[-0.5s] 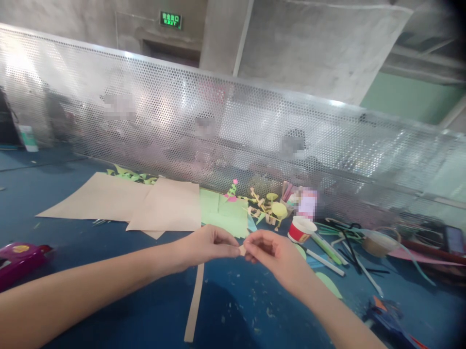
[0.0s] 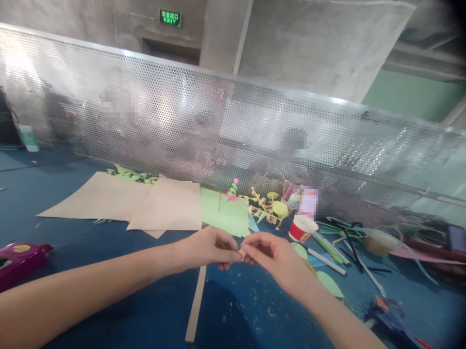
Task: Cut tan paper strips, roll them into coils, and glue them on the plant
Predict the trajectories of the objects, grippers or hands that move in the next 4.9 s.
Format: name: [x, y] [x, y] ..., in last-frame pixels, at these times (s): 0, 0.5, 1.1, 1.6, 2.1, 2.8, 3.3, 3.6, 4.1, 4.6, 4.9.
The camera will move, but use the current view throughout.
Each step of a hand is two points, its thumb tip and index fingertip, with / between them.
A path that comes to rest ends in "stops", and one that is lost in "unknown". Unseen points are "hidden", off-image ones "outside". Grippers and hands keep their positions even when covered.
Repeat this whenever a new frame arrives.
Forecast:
tan paper strip: [202, 271] [202, 270] [203, 271] [203, 270] [204, 273] [219, 280] [234, 288] [243, 285] [262, 266] [252, 268] [256, 270]
left hand: [246, 258]/[242, 264] [243, 252]/[241, 261] [245, 249]/[247, 260] [243, 244]/[246, 260] [243, 245]/[243, 257] [242, 238]/[243, 247] [242, 239]/[246, 243] [242, 238]/[245, 241] [245, 241]/[250, 246] [243, 244]/[247, 247] [240, 246]/[242, 250]
right hand: [245, 247]/[243, 251] [244, 247]/[242, 247] [248, 250]/[245, 249] [251, 249]/[243, 247] [247, 245]/[246, 249] [253, 243]/[247, 235] [251, 246]/[246, 246] [251, 249]/[246, 246] [246, 243]/[251, 239] [244, 242]/[245, 242] [242, 246]/[245, 249]

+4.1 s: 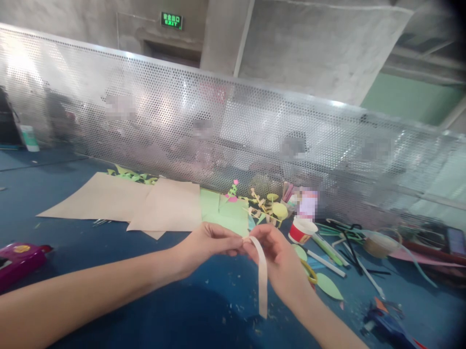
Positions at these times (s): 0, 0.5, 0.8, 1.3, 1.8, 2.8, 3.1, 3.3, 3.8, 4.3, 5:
tan paper strip: [262, 268] [252, 269] [256, 271] [252, 276] [258, 271] [242, 274] [230, 268] [260, 283] [248, 282] [239, 279] [247, 285]
left hand: [245, 243]/[250, 247] [243, 245]/[247, 248] [240, 247]/[242, 251] [243, 248]/[243, 251] [241, 247]/[243, 250] [239, 245]/[239, 248] [241, 244]/[237, 244] [242, 246]/[239, 248] [240, 249]/[241, 253] [241, 251]/[242, 251] [238, 248]/[242, 249]
right hand: [246, 244]/[251, 240] [245, 243]/[245, 243] [242, 248]/[246, 250] [244, 247]/[245, 247] [246, 244]/[243, 245] [249, 243]/[247, 243] [248, 246]/[246, 233] [244, 243]/[247, 235] [244, 244]/[247, 247] [246, 244]/[248, 246] [246, 246]/[244, 247]

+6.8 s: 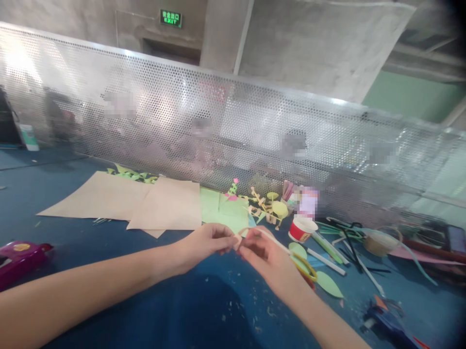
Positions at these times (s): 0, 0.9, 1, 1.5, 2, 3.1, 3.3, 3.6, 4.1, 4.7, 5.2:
tan paper strip: [271, 238] [229, 267] [230, 271] [242, 286] [241, 288] [252, 286] [247, 286] [245, 285] [242, 289] [243, 289] [247, 281]
left hand: [241, 240]/[237, 250] [239, 240]/[236, 250] [239, 241]/[238, 250] [242, 243]/[242, 250] [244, 246]/[247, 248] [243, 242]/[245, 250] [243, 242]/[245, 250] [243, 244]/[244, 247] [234, 245]/[238, 249] [230, 248]/[235, 253] [231, 248]/[236, 254]
right hand: [241, 247]/[247, 243] [245, 251]/[237, 250] [246, 251]/[237, 250] [245, 247]/[243, 249] [249, 251]/[247, 250] [248, 244]/[247, 246] [248, 242]/[247, 244] [249, 243]/[249, 241] [240, 246]/[240, 247] [237, 250]/[236, 248] [236, 249]/[237, 250]

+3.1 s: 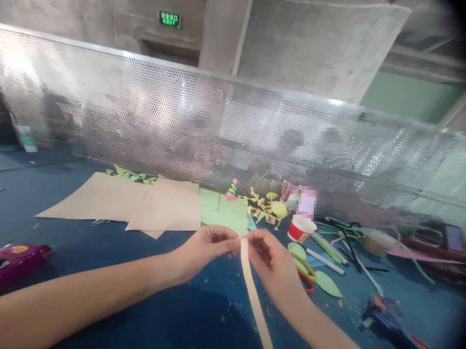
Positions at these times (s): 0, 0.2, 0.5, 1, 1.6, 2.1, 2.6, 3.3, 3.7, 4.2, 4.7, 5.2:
tan paper strip: [250, 286] [246, 286] [244, 286] [241, 289] [242, 289] [246, 282] [248, 280] [252, 273] [246, 271] [253, 273] [253, 273] [255, 268]
left hand: [242, 243]/[244, 251] [241, 243]/[243, 250] [241, 245]/[243, 248] [233, 246]/[237, 250] [229, 249]/[234, 254] stops
right hand: [247, 245]/[245, 246] [247, 243]/[246, 245] [248, 243]/[248, 241] [239, 247]/[239, 248] [236, 251]/[235, 248] [235, 250]/[236, 251] [235, 248]/[237, 251] [236, 251]/[242, 251] [237, 251]/[235, 245] [237, 249]/[236, 248] [237, 250]/[235, 247] [235, 250]/[235, 251]

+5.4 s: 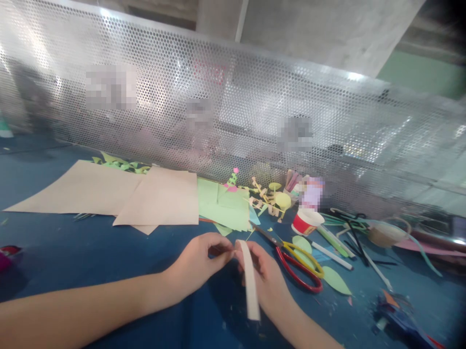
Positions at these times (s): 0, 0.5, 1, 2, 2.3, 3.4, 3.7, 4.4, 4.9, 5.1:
tan paper strip: [249, 272] [261, 234] [233, 250] [241, 265] [239, 266] [247, 267] [248, 267] [236, 288] [245, 263] [248, 220]
left hand: [233, 252]/[236, 256] [234, 252]/[237, 258] [233, 242]/[230, 255] [237, 252]/[238, 256] [236, 254]/[238, 260] [234, 253]/[237, 258] [234, 256]/[234, 264] [231, 248]/[227, 255] [229, 251]/[224, 256] [229, 253]/[226, 258]
right hand: [239, 253]/[235, 253] [239, 251]/[237, 257] [242, 251]/[241, 246] [242, 256]/[239, 255] [239, 255]/[240, 257] [242, 254]/[240, 256] [240, 255]/[239, 254] [240, 257]/[238, 257] [241, 258]/[233, 244] [241, 257]/[234, 245]

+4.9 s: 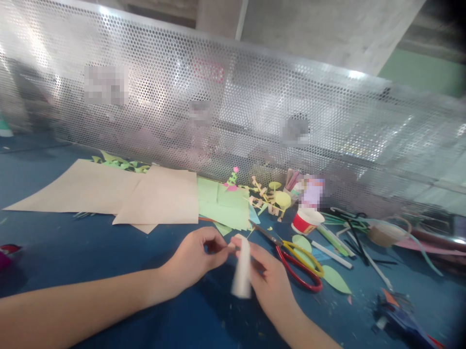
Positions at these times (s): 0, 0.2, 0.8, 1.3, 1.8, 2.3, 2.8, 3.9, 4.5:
tan paper strip: [244, 262] [248, 219] [234, 237] [233, 238] [234, 241] [233, 250] [228, 290] [231, 290] [231, 294]
left hand: [229, 249]/[223, 255] [228, 252]/[225, 257] [231, 254]/[227, 260] [231, 255]/[230, 261] [233, 252]/[234, 253] [231, 243]/[232, 254] [234, 247]/[231, 258] stops
right hand: [240, 257]/[232, 242] [241, 256]/[233, 244] [239, 254]/[234, 250] [239, 254]/[235, 255] [240, 252]/[236, 252] [243, 252]/[238, 248] [239, 261]/[233, 260] stops

